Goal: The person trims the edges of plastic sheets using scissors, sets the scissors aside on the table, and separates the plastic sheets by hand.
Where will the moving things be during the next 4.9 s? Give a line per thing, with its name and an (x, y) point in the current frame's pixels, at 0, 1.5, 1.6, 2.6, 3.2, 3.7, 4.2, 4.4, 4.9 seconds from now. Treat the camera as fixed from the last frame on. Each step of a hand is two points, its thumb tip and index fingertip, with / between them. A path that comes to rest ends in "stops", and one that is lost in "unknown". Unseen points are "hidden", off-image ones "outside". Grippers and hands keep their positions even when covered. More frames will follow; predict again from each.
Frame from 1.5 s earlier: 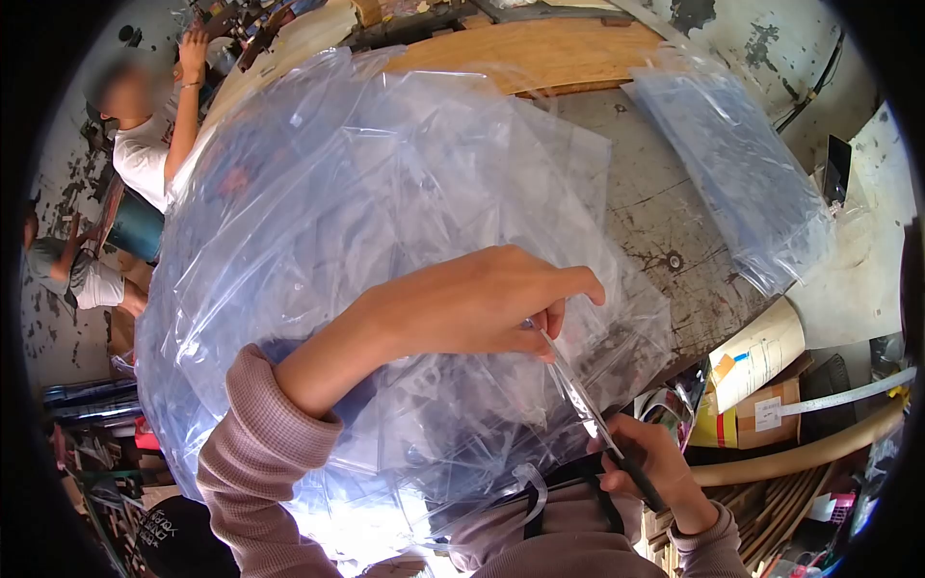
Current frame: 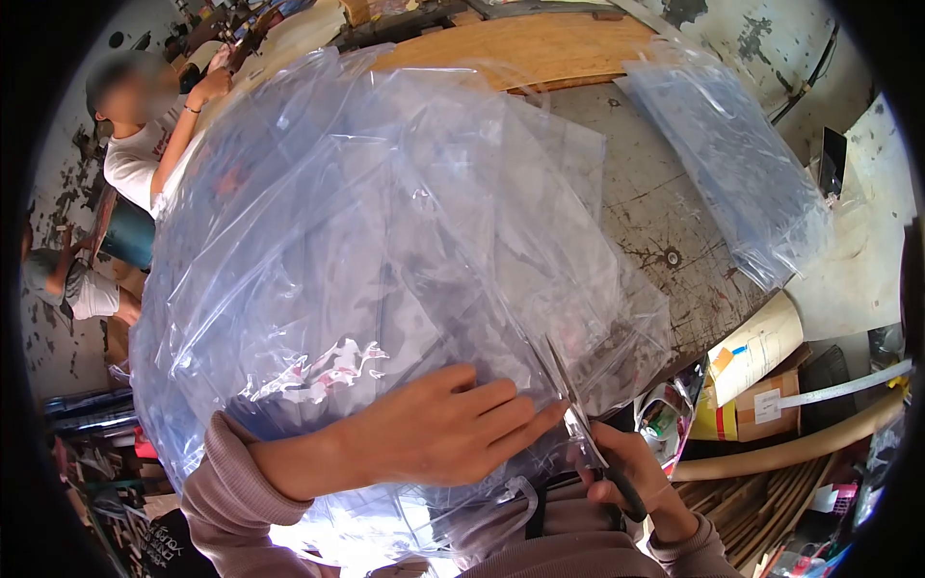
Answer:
black-handled metal scissors: (580, 422) (580, 403) (578, 402) (582, 401) (581, 404) stops
clear plastic sheet: (383, 318) (375, 312) (374, 312) (371, 311) (373, 306) (367, 307) (366, 308) (365, 309) (374, 307)
left hand: (499, 433)/(543, 403) (498, 416)/(555, 391) (498, 415)/(550, 390) (495, 429)/(545, 393) (500, 434)/(551, 406) (494, 434)/(553, 409) (481, 413)/(532, 387) stops
right hand: (577, 499)/(576, 461) (593, 496)/(583, 451) (586, 497)/(583, 450) (583, 495)/(581, 446) (570, 490)/(582, 435) (571, 496)/(583, 440) (571, 500)/(579, 450) (563, 497)/(576, 447) (563, 499)/(582, 441)

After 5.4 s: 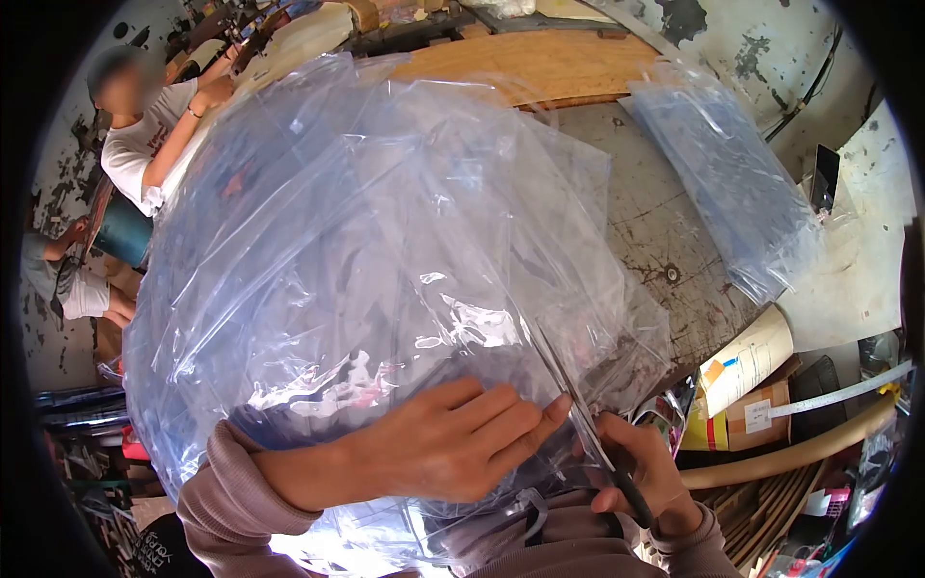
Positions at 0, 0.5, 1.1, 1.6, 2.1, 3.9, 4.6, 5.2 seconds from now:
clear plastic sheet: (384, 318) (384, 317) (380, 322) (380, 325) (377, 328) hidden (426, 335) (417, 334)
right hand: (574, 511)/(583, 446) (582, 520)/(581, 448) (599, 510)/(583, 451) stops

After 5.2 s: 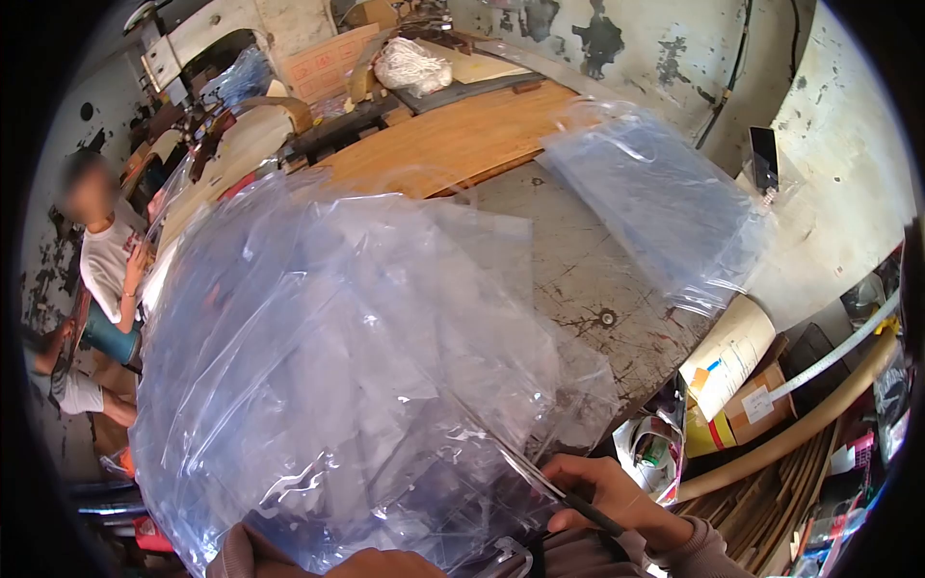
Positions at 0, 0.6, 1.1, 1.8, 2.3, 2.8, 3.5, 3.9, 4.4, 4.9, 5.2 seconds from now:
black-handled metal scissors: (526, 471) (525, 467) (526, 466) (527, 466) (583, 445) (586, 331) (578, 323) stops
left hand: outside outside outside outside (441, 475)/(484, 447) (455, 472)/(506, 468) (475, 488)/(482, 492) (474, 488)/(486, 484) (471, 484)/(486, 481) (477, 482)/(491, 480) (479, 481)/(489, 480)
right hand: (538, 527)/(535, 486) (541, 528)/(538, 486) (542, 529)/(538, 487) (541, 530)/(539, 489) (622, 496)/(570, 475) (611, 384)/(619, 332) (506, 469)/(485, 460) (510, 458)/(493, 449) (479, 406)/(466, 388) (502, 440)/(478, 428) (500, 455)/(483, 439)

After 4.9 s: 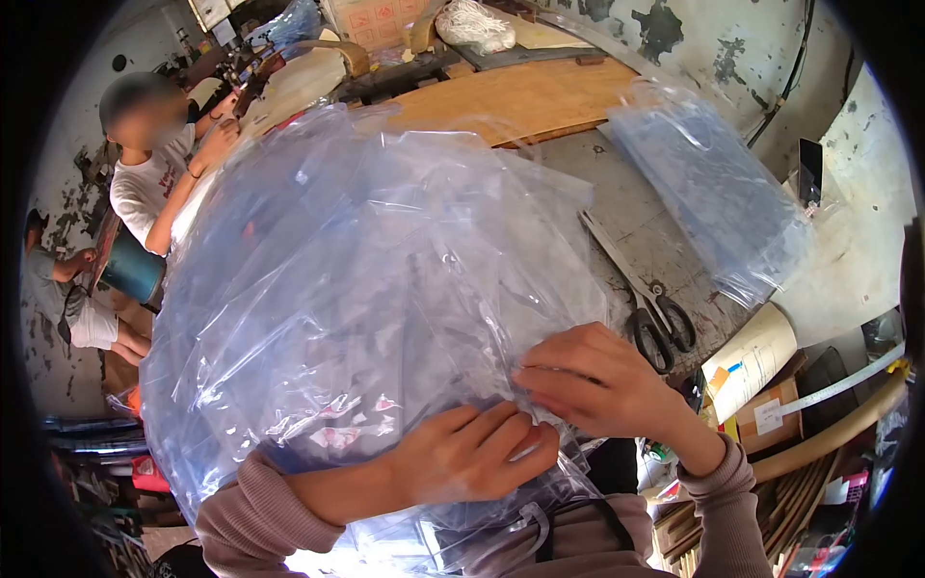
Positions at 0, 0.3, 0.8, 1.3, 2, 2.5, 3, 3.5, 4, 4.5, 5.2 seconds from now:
black-handled metal scissors: (637, 286) (637, 286) (637, 286) (637, 286) (637, 286) (646, 296) (617, 443) (598, 447) (591, 440) (586, 430) (576, 422)
clear plastic sheet: (384, 370) (393, 363) (389, 363) (407, 375) (405, 372) (396, 349) (425, 358) (415, 370) (406, 390) stops
left hand: (519, 435)/(535, 434) (521, 435)/(532, 434) (515, 438)/(527, 443) (523, 466)/(546, 461) (523, 389)/(530, 393) (532, 374)/(550, 372) (572, 402)/(576, 383) (568, 390)/(584, 354) (555, 389)/(591, 315) (536, 411)/(516, 388) (548, 424)/(514, 405)
right hand: (552, 392)/(534, 374) (549, 407)/(535, 388) (533, 405)/(536, 397) (578, 202)/(594, 195) (682, 427)/(681, 403) (669, 343)/(678, 305) (618, 515)/(610, 474) (596, 502)/(591, 476) (593, 496)/(590, 470) (588, 498)/(590, 465) (573, 506)/(588, 459)

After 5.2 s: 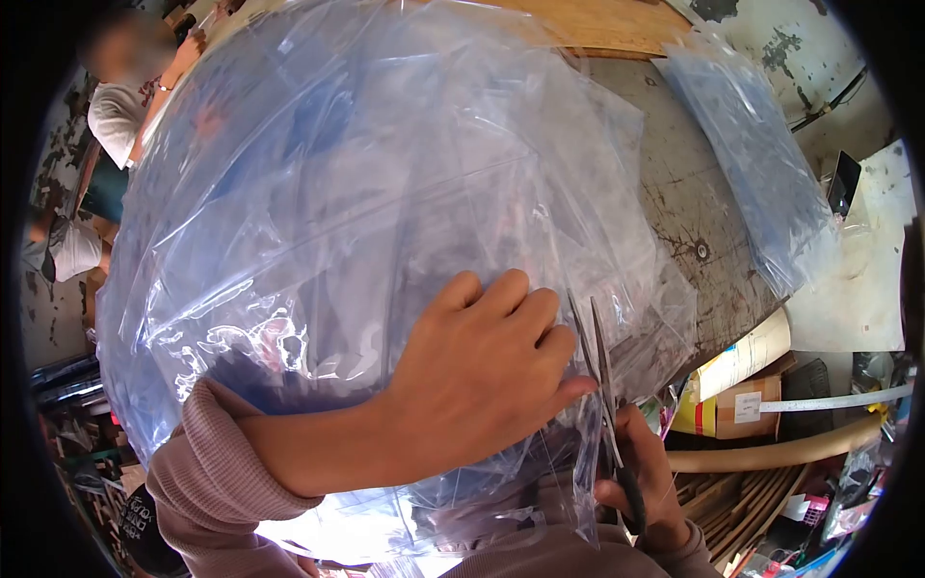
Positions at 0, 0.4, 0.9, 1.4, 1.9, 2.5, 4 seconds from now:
right hand: (579, 494)/(599, 435) (579, 511)/(601, 433) (576, 513)/(600, 437) (572, 511)/(598, 443) (585, 506)/(593, 444) (577, 500)/(592, 442) (567, 495)/(592, 438)

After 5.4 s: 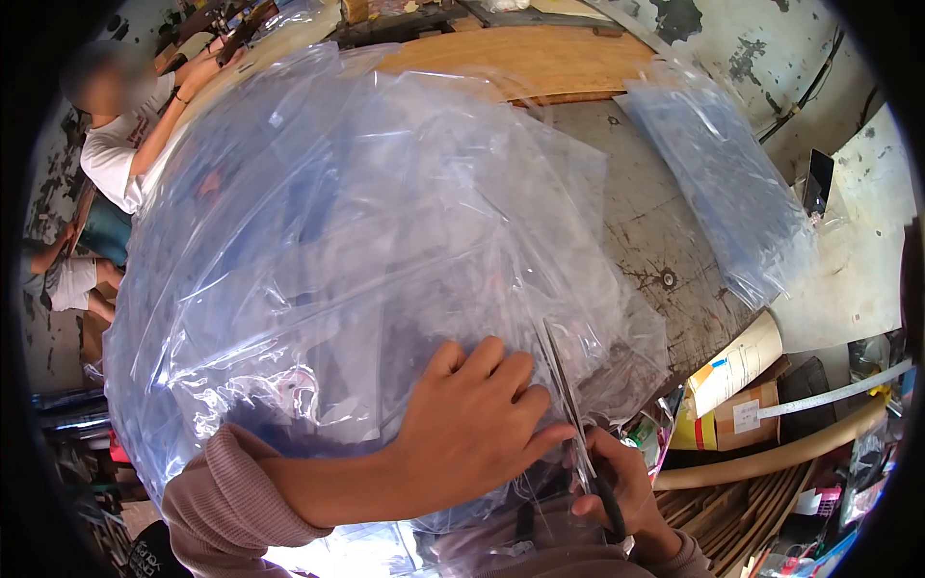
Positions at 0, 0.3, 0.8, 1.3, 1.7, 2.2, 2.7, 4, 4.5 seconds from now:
black-handled metal scissors: (574, 423) (576, 422) (574, 421) (575, 421) (573, 423) (574, 425) (573, 426) (662, 278) (671, 269)
right hand: (557, 513)/(572, 459) (551, 512)/(571, 459) (549, 508)/(569, 457) (552, 509)/(565, 455) (543, 507)/(566, 455) (548, 507)/(569, 456) (544, 508)/(571, 455) (663, 344)/(685, 299) (586, 430)/(573, 425)

